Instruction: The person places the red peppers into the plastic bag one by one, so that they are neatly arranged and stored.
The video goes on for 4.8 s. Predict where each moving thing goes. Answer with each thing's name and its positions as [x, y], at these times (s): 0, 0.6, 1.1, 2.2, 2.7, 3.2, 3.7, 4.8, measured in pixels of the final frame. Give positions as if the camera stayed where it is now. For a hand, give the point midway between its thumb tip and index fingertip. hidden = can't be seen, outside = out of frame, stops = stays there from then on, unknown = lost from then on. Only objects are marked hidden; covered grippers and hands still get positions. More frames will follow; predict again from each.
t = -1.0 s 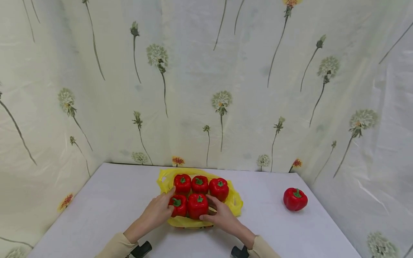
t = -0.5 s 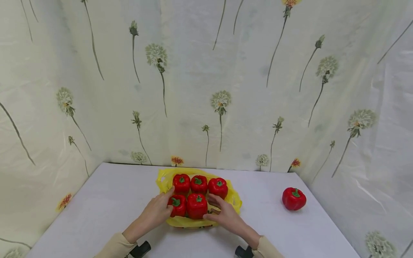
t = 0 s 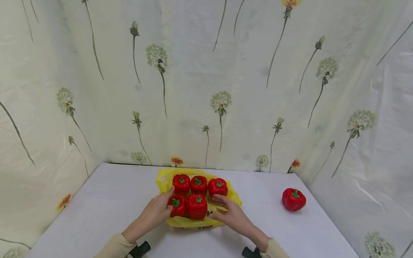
red bell pepper: [294, 200] [294, 200] [294, 200] [294, 200] [294, 200] [293, 200] [294, 200] [280, 194]
right hand: [219, 201] [236, 196] [258, 184] [300, 179] [306, 187] [300, 194] [300, 195] [287, 190]

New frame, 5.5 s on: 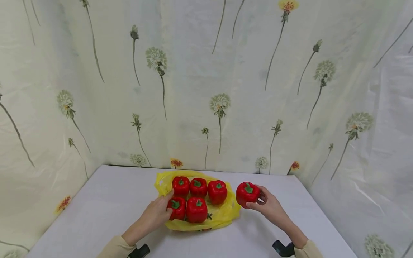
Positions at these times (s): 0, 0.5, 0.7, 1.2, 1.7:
red bell pepper: [248, 195] [231, 199] [226, 202] [218, 206] [216, 208]
right hand: [255, 191] [238, 195] [233, 197] [225, 201] [225, 203]

